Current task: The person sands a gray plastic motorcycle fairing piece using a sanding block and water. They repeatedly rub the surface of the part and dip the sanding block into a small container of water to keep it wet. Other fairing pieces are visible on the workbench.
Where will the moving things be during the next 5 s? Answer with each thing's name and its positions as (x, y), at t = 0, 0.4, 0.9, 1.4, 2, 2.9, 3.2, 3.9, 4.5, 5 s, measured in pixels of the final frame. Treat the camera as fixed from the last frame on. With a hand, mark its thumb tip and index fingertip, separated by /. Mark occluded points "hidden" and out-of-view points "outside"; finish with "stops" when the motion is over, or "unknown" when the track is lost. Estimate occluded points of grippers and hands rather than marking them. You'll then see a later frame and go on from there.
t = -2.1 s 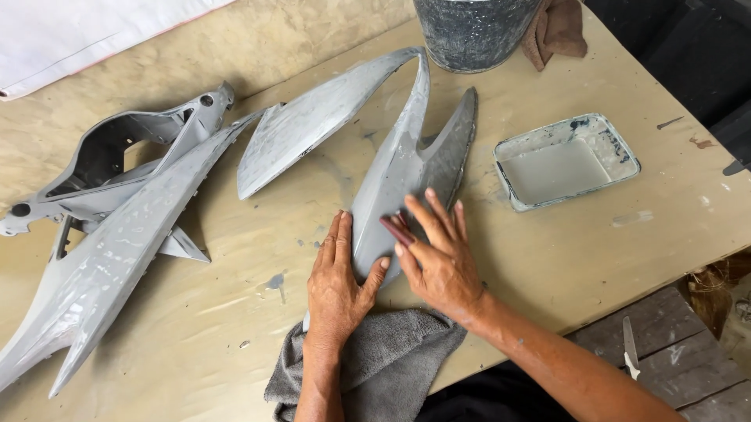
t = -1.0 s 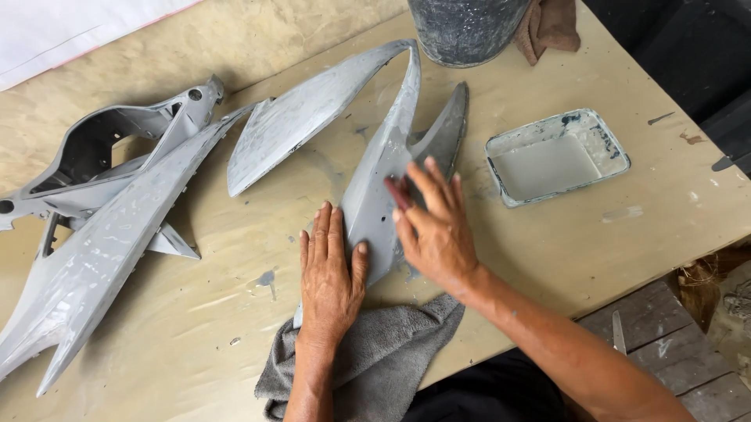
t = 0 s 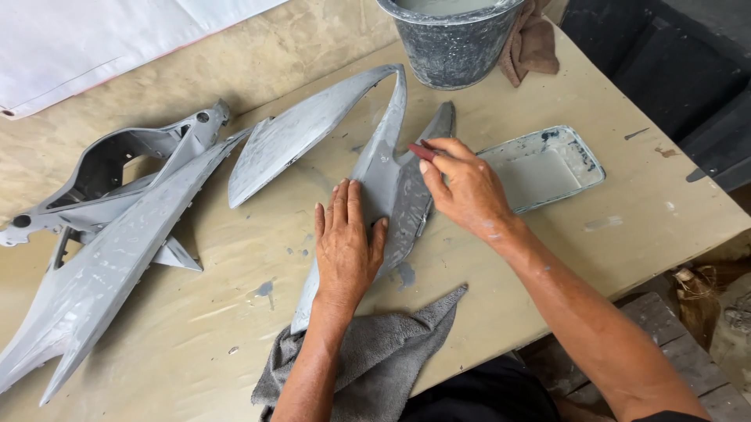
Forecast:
dark red sanding block: (422, 152) (507, 150) (540, 170) (545, 171) (535, 154) (319, 262) (340, 218) (338, 243) (339, 212) (311, 249)
gray forked fairing piece: (375, 202) (371, 207) (371, 207) (371, 207) (371, 207) (365, 206) stops
left hand: (385, 223)/(355, 182) (457, 213)/(456, 188) (518, 180)/(522, 180) (527, 177)/(527, 183) (520, 170)/(516, 168) (307, 268)/(307, 250) (302, 272)/(304, 251) (303, 273)/(305, 253) (303, 273)/(304, 255) (301, 271)/(298, 256)
right hand: (425, 167)/(421, 164) (505, 158)/(507, 161) (547, 183)/(546, 184) (555, 180)/(556, 184) (542, 165)/(555, 165) (322, 274)/(322, 259) (342, 235)/(342, 220) (341, 253)/(339, 241) (341, 224)/(345, 215) (316, 263)/(317, 250)

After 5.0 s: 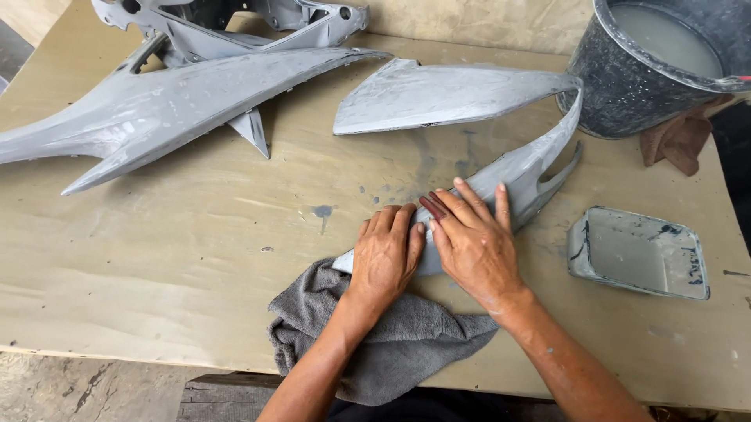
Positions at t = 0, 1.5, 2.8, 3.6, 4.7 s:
dark red sanding block: (433, 207) (412, 216) (411, 231) (419, 233) (388, 257)
left hand: (419, 223)/(415, 206) (397, 268)/(362, 234) (393, 274)/(361, 233) (391, 274)/(364, 234) (389, 276)/(366, 237)
right hand: (432, 223)/(436, 212) (413, 233)/(419, 224) (412, 244)/(414, 237) (419, 247)/(422, 241) (391, 275)/(384, 255)

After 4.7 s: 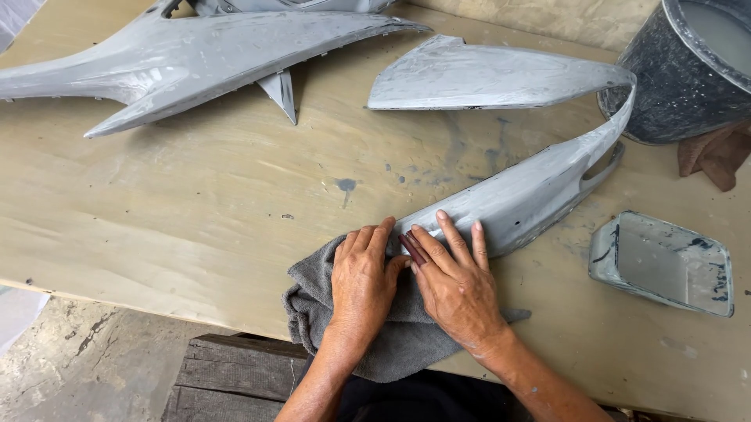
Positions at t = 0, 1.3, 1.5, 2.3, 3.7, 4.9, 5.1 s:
dark red sanding block: (413, 246) (411, 234) (441, 215) (436, 207) (459, 196) (425, 236) (456, 221)
right hand: (415, 265)/(409, 243) (413, 251)/(415, 244) (442, 230)/(445, 226) (439, 220)/(441, 212) (461, 210)/(463, 202) (426, 249)/(427, 236) (454, 233)/(455, 221)

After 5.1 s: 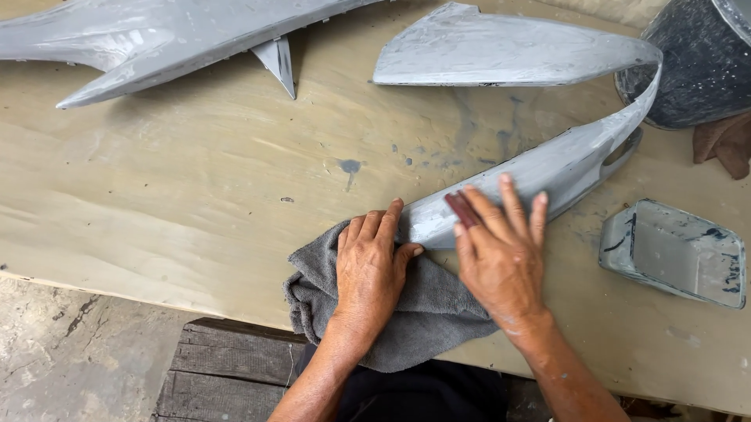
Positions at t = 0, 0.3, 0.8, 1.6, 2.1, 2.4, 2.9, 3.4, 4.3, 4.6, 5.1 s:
dark red sanding block: (462, 210) (425, 233) (470, 225) (465, 230) (455, 229) (501, 192) (477, 193) (455, 204) (448, 204) (468, 196) (466, 200)
right hand: (460, 222)/(461, 209) (423, 249)/(421, 229) (469, 236)/(467, 223) (464, 241)/(461, 227) (452, 241)/(448, 225) (497, 205)/(498, 193) (474, 205)/(475, 193) (452, 217)/(451, 200) (448, 218)/(445, 204) (469, 207)/(470, 196) (465, 216)/(466, 203)

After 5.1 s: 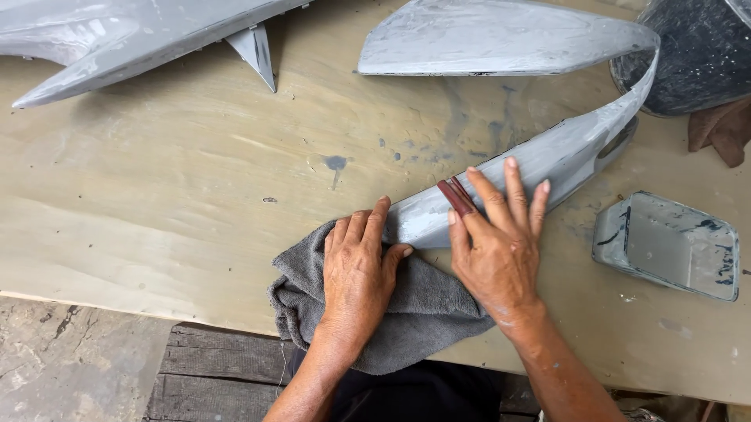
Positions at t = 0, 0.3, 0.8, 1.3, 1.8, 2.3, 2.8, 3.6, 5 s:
dark red sanding block: (456, 197) (426, 216) (445, 212) (470, 207) (496, 202) (476, 217) (465, 223) (460, 219) (476, 184)
right hand: (456, 213)/(457, 200) (428, 230)/(427, 211) (445, 224)/(444, 209) (469, 219)/(467, 204) (491, 215)/(490, 200) (472, 228)/(473, 213) (469, 233)/(466, 217) (460, 229)/(460, 216) (475, 200)/(476, 192)

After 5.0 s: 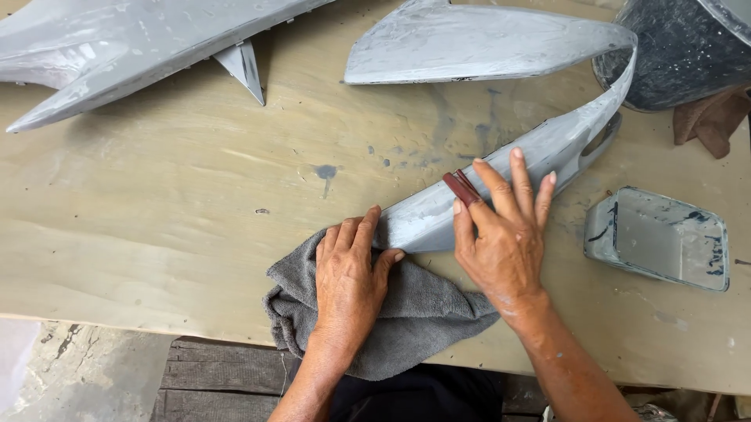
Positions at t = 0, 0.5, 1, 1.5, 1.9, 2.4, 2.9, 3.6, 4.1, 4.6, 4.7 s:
dark red sanding block: (461, 188) (454, 188) (433, 196) (443, 184) (417, 198) (431, 193) (470, 182) (419, 226) (446, 214) (468, 196) (462, 196)
left hand: (405, 257)/(378, 210) (403, 257)/(377, 210) (403, 257)/(377, 212) (403, 257)/(377, 212) (402, 257)/(368, 206) (401, 258)/(362, 200) (402, 258)/(373, 206) (403, 257)/(373, 207) (402, 257)/(372, 209) (416, 252)/(402, 210) (412, 248)/(404, 206)
right hand: (460, 203)/(462, 195) (453, 202)/(451, 190) (432, 212)/(430, 203) (448, 193)/(442, 184) (421, 209)/(422, 203) (431, 209)/(433, 205) (469, 197)/(471, 193) (422, 237)/(422, 225) (447, 224)/(445, 212) (466, 212)/(463, 195) (461, 213)/(455, 196)

